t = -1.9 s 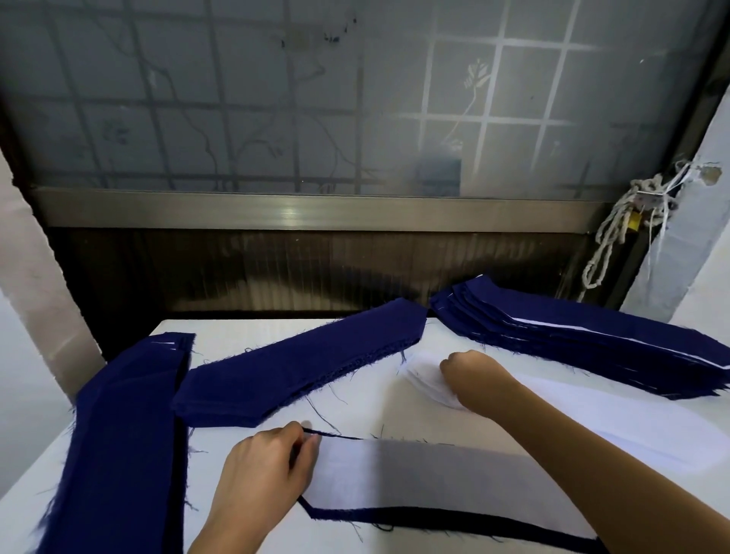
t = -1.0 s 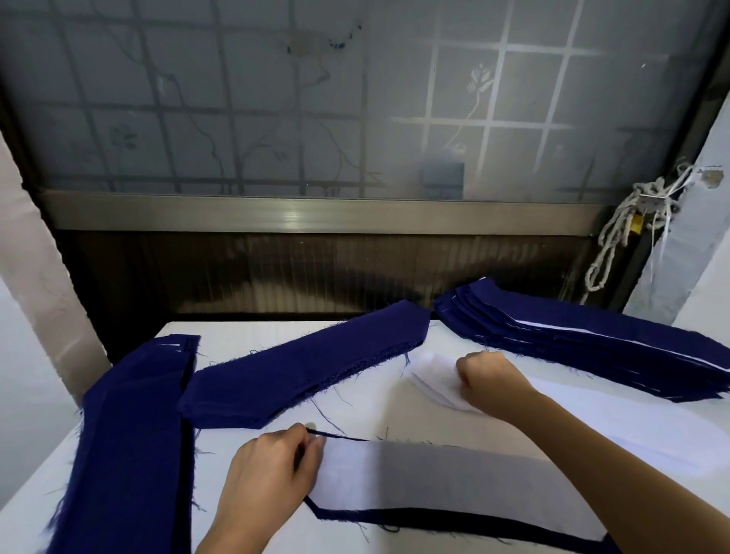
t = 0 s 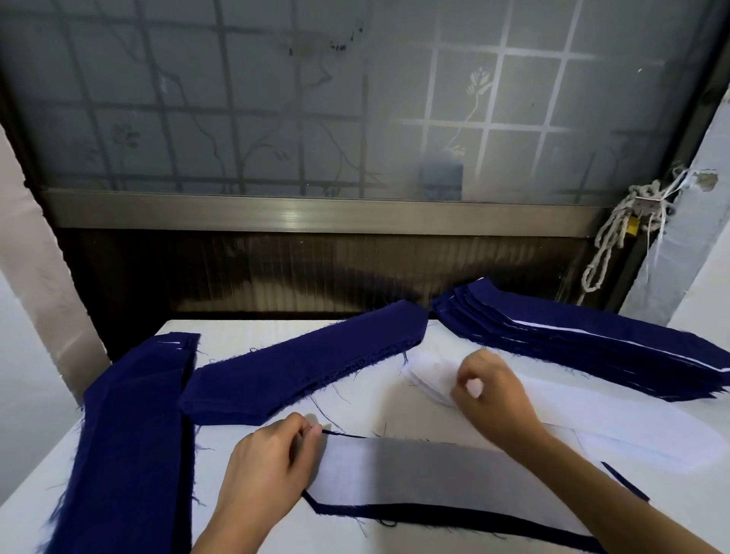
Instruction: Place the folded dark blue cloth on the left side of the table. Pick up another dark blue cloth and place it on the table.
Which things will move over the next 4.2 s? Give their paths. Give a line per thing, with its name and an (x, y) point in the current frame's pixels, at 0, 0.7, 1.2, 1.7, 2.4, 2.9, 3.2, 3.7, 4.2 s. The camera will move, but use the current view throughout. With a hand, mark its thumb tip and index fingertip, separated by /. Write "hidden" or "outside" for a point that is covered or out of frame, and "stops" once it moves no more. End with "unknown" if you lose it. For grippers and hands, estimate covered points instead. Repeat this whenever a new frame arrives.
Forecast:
white cloth strip: (565, 406) (455, 447) (447, 449) (451, 466) (450, 475) (452, 479) (454, 478) (447, 463) (452, 463)
left hand: (316, 429)/(305, 456) (312, 435)/(321, 434) (305, 424)/(306, 431) (295, 428)/(297, 439) (298, 441)/(311, 430) (292, 442)/(302, 424) (301, 438)/(294, 423) (298, 430)/(291, 437) (257, 398)/(250, 404)
right hand: (457, 387)/(460, 392) (360, 448)/(341, 406) (559, 466)/(538, 423) (609, 488)/(599, 452) (616, 511)/(608, 483) (621, 513)/(617, 493) (599, 470)/(594, 469) (573, 500)/(559, 475) (576, 500)/(573, 494)

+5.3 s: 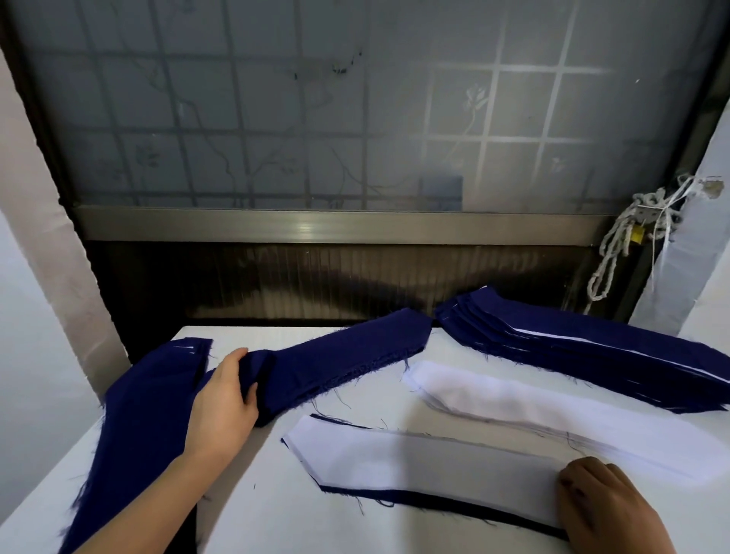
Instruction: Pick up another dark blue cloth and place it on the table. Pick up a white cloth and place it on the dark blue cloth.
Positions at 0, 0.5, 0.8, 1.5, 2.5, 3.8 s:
dark blue cloth strip: (325, 359) (377, 368) (453, 409) (431, 441) (452, 463) (453, 472)
left hand: (256, 385)/(245, 352) (386, 457)/(400, 401) (453, 520)/(470, 470) (305, 399)/(300, 428) (292, 423)/(289, 439) (301, 427)/(295, 440)
right hand: (571, 511)/(566, 499) (514, 482)/(531, 445) (445, 492)/(445, 477) (592, 449)/(574, 438) (622, 462)/(633, 441) (626, 485)/(617, 466)

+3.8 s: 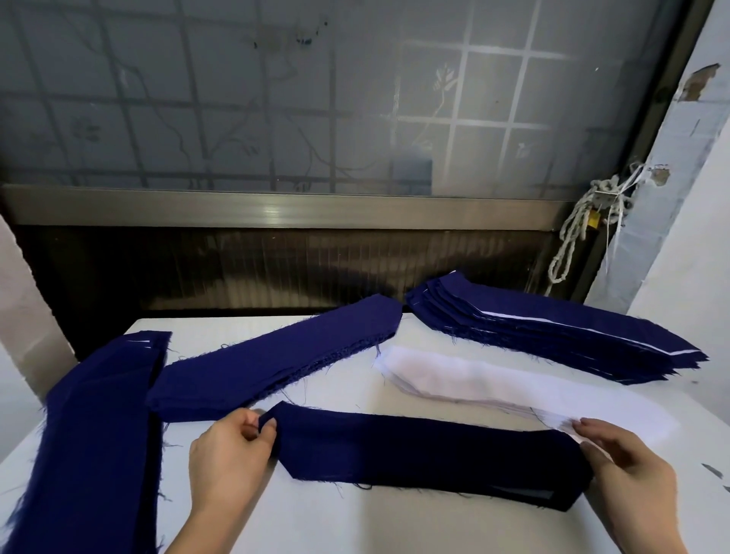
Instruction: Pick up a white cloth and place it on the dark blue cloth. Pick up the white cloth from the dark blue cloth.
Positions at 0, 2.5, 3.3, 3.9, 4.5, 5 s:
dark blue cloth strip: (424, 454) (101, 464) (91, 449) stops
dark blue cloth strip: (276, 358) (276, 358) (290, 347) (299, 347) (312, 341) (388, 397)
left hand: (270, 419)/(263, 432) (84, 376)/(91, 335) (218, 366)/(209, 367) (240, 386)/(239, 391) (261, 383)/(255, 373) (327, 470)/(346, 462)

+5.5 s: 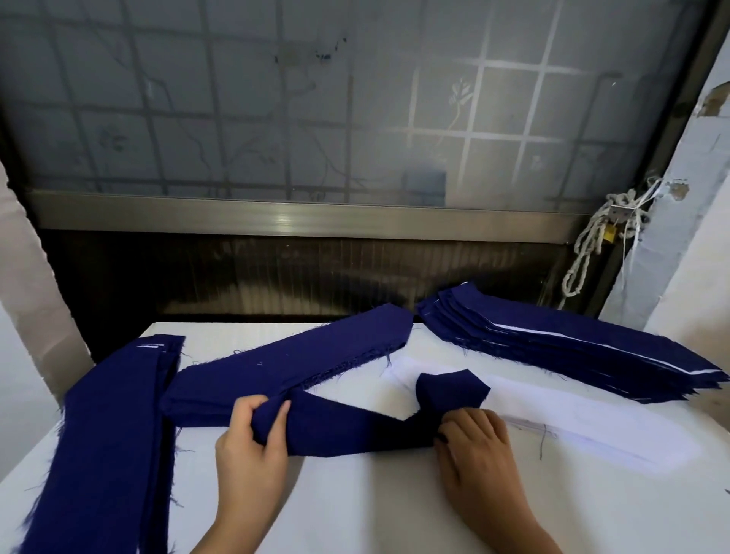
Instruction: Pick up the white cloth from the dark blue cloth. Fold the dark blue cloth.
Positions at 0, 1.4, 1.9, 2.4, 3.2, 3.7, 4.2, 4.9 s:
dark blue cloth strip: (371, 428) (415, 461) (418, 497) stops
white cloth strip: (547, 409) (547, 409) (547, 409) (545, 410) (546, 410) (549, 411) (540, 412) (449, 457)
left hand: (286, 406)/(277, 408) (309, 439)/(309, 441) (311, 445)/(313, 441) (309, 444)/(310, 444) (307, 452)/(311, 444) (306, 449)/(309, 446) (318, 431)/(316, 436) (324, 436)/(331, 440)
right hand: (443, 440)/(441, 442) (494, 441)/(495, 442) (479, 432)/(481, 424) (450, 384)/(441, 377) (441, 381)/(433, 374) (461, 390)/(458, 400) (443, 405)/(438, 407) (361, 459)/(349, 425)

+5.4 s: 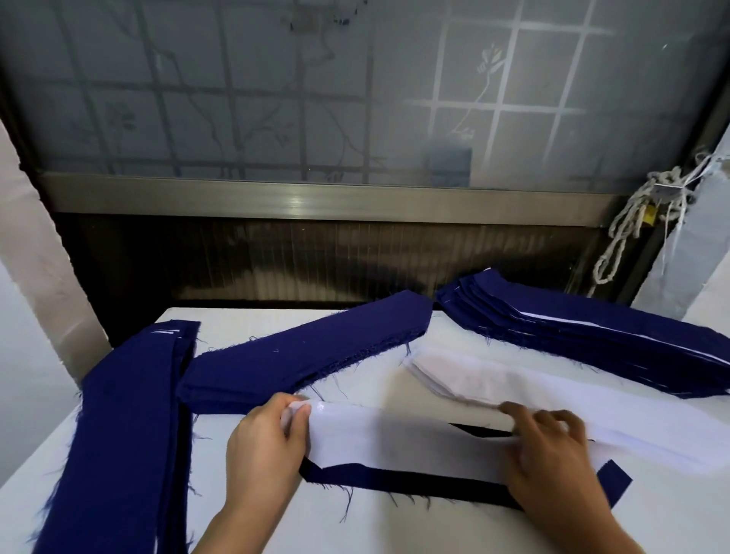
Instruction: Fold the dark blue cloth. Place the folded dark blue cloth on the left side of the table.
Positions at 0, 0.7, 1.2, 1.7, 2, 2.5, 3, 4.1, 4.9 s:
white cloth strip: (576, 402) (576, 402) (576, 402) (576, 402) (576, 402) (568, 403) (569, 402) (471, 423) (443, 425)
left hand: (302, 402)/(305, 407) (292, 408)/(293, 428) (293, 404)/(290, 419) (291, 407)/(287, 406) (294, 416)/(285, 408) (311, 412)/(304, 424) (314, 411)/(307, 428) (317, 402)/(330, 437) (307, 395)/(306, 430)
right hand: (515, 466)/(499, 418) (592, 470)/(590, 435) (597, 477)/(601, 442) (599, 478)/(604, 452) (600, 474)/(612, 441) (470, 374)/(468, 376) (483, 372)/(480, 374) (377, 432)/(379, 432) (509, 446)/(492, 406)

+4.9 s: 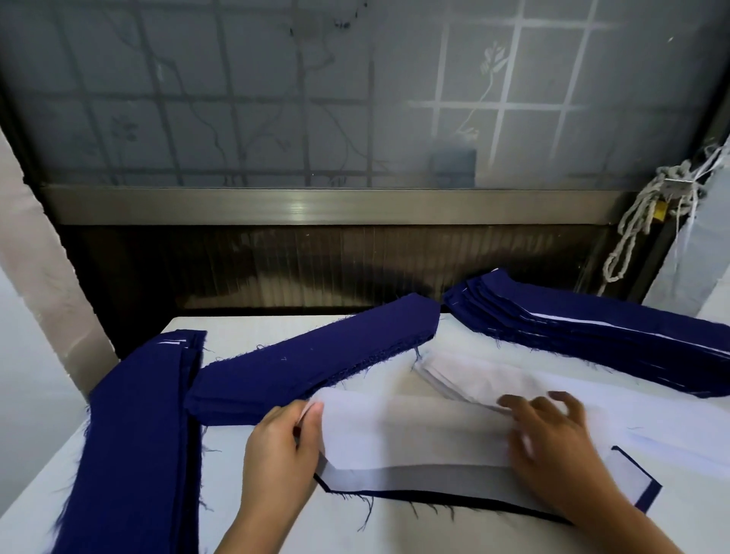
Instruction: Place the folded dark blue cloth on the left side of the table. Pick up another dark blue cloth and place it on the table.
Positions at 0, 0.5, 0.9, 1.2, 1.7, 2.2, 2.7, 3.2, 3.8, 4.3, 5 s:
white cloth strip: (456, 432) (462, 443) (458, 464) stops
dark blue cloth strip: (313, 358) (313, 358) (313, 358) (313, 358) (326, 352) (326, 351) (331, 346) (332, 345) (319, 353) stops
left hand: (317, 404)/(318, 441) (307, 410)/(308, 421) (303, 425)/(306, 427) (298, 427)/(304, 429) (247, 383)/(234, 380) (232, 386)/(231, 393) (259, 387)/(239, 348) (265, 379)/(263, 378) (231, 393)/(204, 362) (232, 399)/(227, 395) (227, 389)/(204, 371)
right hand: (525, 452)/(506, 411) (621, 437)/(620, 415) (627, 485)/(620, 462) (631, 491)/(625, 466) (610, 460)/(613, 434) (600, 449)/(601, 432) (598, 444)/(597, 427) (595, 446)/(598, 427) (607, 466)/(612, 452) (614, 488)/(619, 478) (611, 477)/(617, 470)

